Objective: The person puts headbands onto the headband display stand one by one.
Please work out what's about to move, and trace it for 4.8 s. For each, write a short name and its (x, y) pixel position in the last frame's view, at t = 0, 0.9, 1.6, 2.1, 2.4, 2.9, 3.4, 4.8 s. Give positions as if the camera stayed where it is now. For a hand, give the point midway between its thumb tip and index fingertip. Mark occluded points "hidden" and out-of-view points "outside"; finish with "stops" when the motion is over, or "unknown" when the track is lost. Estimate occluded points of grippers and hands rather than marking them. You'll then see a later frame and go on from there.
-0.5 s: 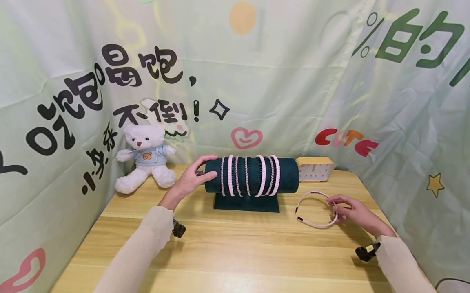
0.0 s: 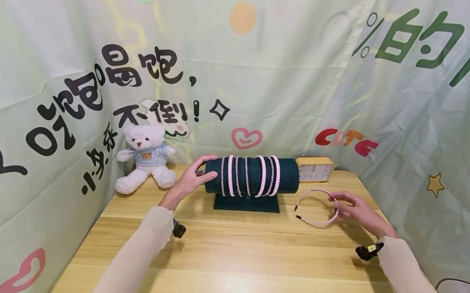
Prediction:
pink toothed headband: (334, 217) (327, 198) (315, 181) (303, 177) (301, 176) (299, 177) (297, 177) (285, 177)
right hand: (337, 201) (329, 184) (318, 168) (305, 165) (303, 164) (300, 165) (301, 168) (289, 167)

